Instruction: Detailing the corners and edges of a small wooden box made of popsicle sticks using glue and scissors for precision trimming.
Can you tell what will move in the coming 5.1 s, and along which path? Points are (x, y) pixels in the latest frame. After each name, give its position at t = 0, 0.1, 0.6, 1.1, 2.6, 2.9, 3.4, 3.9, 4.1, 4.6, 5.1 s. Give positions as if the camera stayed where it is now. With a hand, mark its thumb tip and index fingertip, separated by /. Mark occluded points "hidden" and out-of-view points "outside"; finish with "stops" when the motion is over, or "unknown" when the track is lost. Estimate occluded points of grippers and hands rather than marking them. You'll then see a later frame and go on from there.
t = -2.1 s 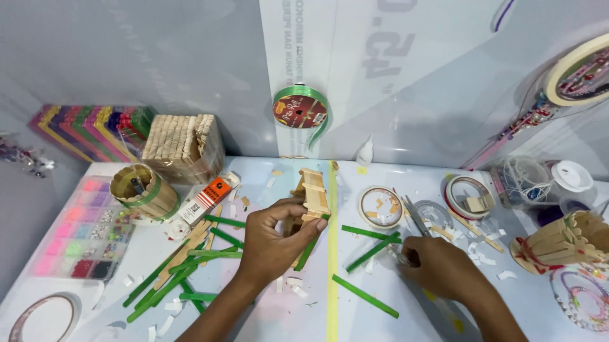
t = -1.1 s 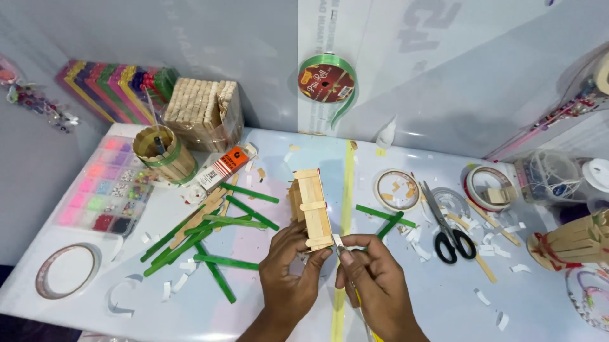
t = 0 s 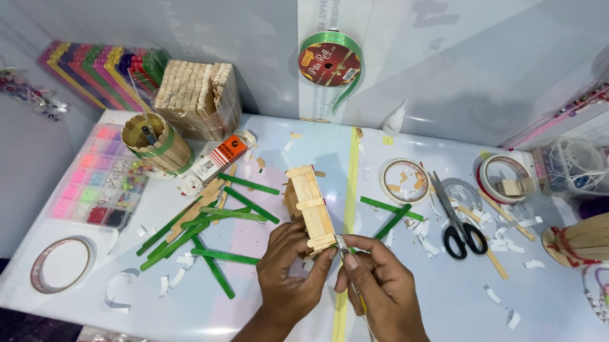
yellow utility knife: (356, 293) (356, 293) (357, 295) (357, 296) (350, 280) (349, 276) (349, 277) (348, 277) (351, 283) stops
right hand: (348, 256)/(337, 241) (348, 257)/(337, 242) (349, 261)/(338, 244) (349, 263)/(338, 246) (347, 266)/(338, 242) stops

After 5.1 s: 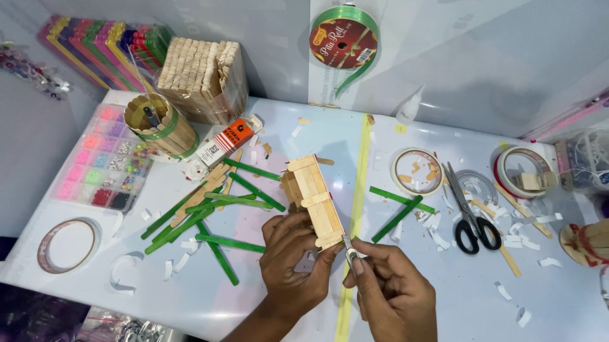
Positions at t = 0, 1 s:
yellow utility knife: (357, 280) (379, 284)
right hand: (356, 263)/(351, 244) (378, 256)/(364, 236)

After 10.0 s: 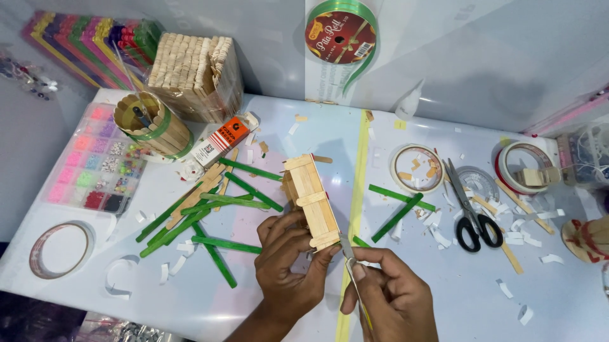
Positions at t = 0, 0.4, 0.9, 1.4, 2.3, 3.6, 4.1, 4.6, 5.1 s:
left hand: (336, 242)/(327, 241) (335, 243)/(327, 244) (334, 243)/(327, 243) (334, 244)/(325, 244) (334, 242)/(327, 244) (334, 241)/(327, 243) (334, 242)/(328, 245) (332, 242)/(327, 247) (328, 235)/(317, 233)
right hand: (357, 266)/(345, 254) (356, 269)/(344, 255) (354, 266)/(343, 256) (356, 270)/(344, 256) (352, 267)/(343, 253) (352, 269)/(345, 243) (352, 267)/(345, 241) (350, 270)/(345, 240) (366, 263)/(360, 238)

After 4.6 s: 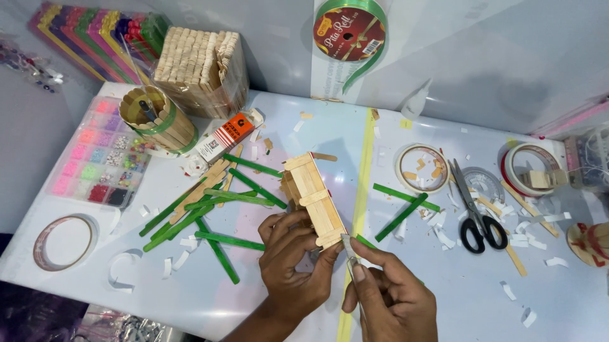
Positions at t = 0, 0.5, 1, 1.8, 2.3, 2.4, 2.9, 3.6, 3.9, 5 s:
popsicle stick box: (313, 199) (304, 193) (300, 216) (302, 192) (311, 187) (312, 188) (312, 187) (312, 170) (316, 171) (337, 207)
yellow utility knife: (358, 287) (368, 286) (365, 288) (369, 290) (382, 289) (381, 289) (374, 294) (444, 234) (461, 273) (461, 273)
green popsicle stick: (366, 243) (366, 243) (366, 243) (366, 243) (366, 243) (366, 243) (366, 243) (366, 243) (390, 259) (365, 201)
left hand: (338, 240)/(332, 244) (333, 232)/(322, 230) (309, 203)/(308, 193) (328, 213)/(317, 205) (345, 232)/(340, 235) (346, 233)/(340, 236) (341, 231)/(340, 236) (300, 187)/(302, 182) (294, 183)/(294, 192) (301, 210)/(312, 206)
right hand: (354, 268)/(349, 238) (371, 262)/(364, 236) (372, 256)/(364, 229) (372, 254)/(365, 226) (377, 257)/(362, 241) (374, 259)/(359, 242) (365, 265)/(350, 250) (439, 237)/(441, 236) (396, 261)/(396, 249) (391, 195)/(383, 195)

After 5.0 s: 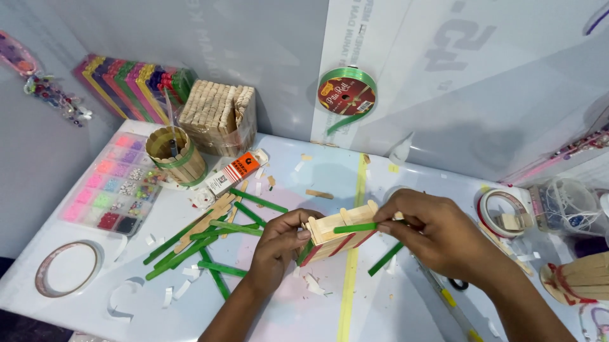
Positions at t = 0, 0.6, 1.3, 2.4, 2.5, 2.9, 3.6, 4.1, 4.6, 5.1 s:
popsicle stick box: (338, 236) (330, 238) (329, 236) (329, 236) (330, 236) (344, 237) (353, 211) (374, 217) (378, 213) (359, 211)
green popsicle stick: (364, 227) (334, 232) (330, 231) (329, 235) (330, 237) (340, 248) hidden hidden hidden (356, 259)
left hand: (306, 237)/(316, 235) (305, 229)/(320, 227) (309, 232)/(314, 231) (304, 239)/(314, 230) (305, 241)/(315, 231) (318, 250)/(316, 243) (323, 265)/(324, 262) (331, 270)/(325, 234) (327, 262)/(322, 238) (334, 259)/(331, 248)
right hand: (384, 227)/(377, 226) (357, 222)/(346, 230) (347, 230)/(342, 230) (349, 226)/(336, 228) (352, 228)/(340, 215) (359, 243)/(344, 223) (367, 254)/(373, 259) (383, 263)/(385, 269) (383, 258)/(386, 266) (367, 253)/(374, 256)

